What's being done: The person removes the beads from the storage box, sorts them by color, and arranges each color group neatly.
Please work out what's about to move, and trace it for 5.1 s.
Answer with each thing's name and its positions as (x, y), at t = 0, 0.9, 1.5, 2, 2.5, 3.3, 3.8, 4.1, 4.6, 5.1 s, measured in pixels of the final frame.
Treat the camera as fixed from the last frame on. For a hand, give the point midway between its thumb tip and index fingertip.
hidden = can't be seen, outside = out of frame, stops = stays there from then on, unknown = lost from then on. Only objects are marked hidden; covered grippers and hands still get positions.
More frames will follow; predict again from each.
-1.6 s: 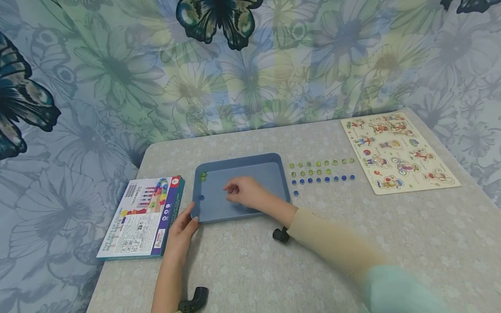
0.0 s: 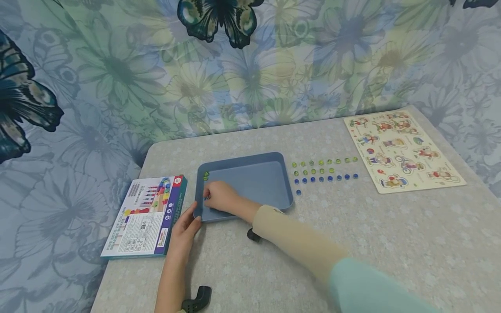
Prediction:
blue glass bead: (207, 197) (294, 177) (306, 190) stops
right hand: (199, 199) (286, 179) (300, 192) (300, 192) (298, 187) (219, 179) (199, 181) stops

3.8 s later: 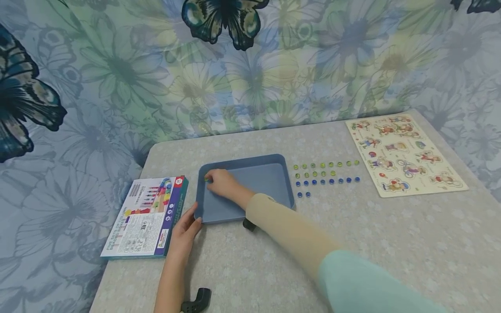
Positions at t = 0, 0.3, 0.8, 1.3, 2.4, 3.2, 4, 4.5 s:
green glass bead: (207, 177) hidden hidden hidden hidden (220, 186) (341, 167) (341, 172)
right hand: (200, 182) (200, 182) (199, 182) (199, 184) (198, 189) (215, 190) (335, 167) (336, 174)

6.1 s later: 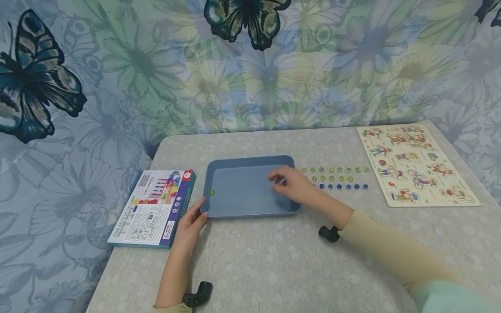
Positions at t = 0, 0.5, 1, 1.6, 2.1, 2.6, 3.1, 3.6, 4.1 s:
green glass bead: (212, 192) (212, 192) (213, 192) (217, 196) (240, 189) (291, 179) (355, 173) (362, 177) (360, 179)
right hand: (263, 183) (216, 194) (205, 193) (209, 198) (232, 191) (283, 182) (346, 173) (355, 178) (353, 179)

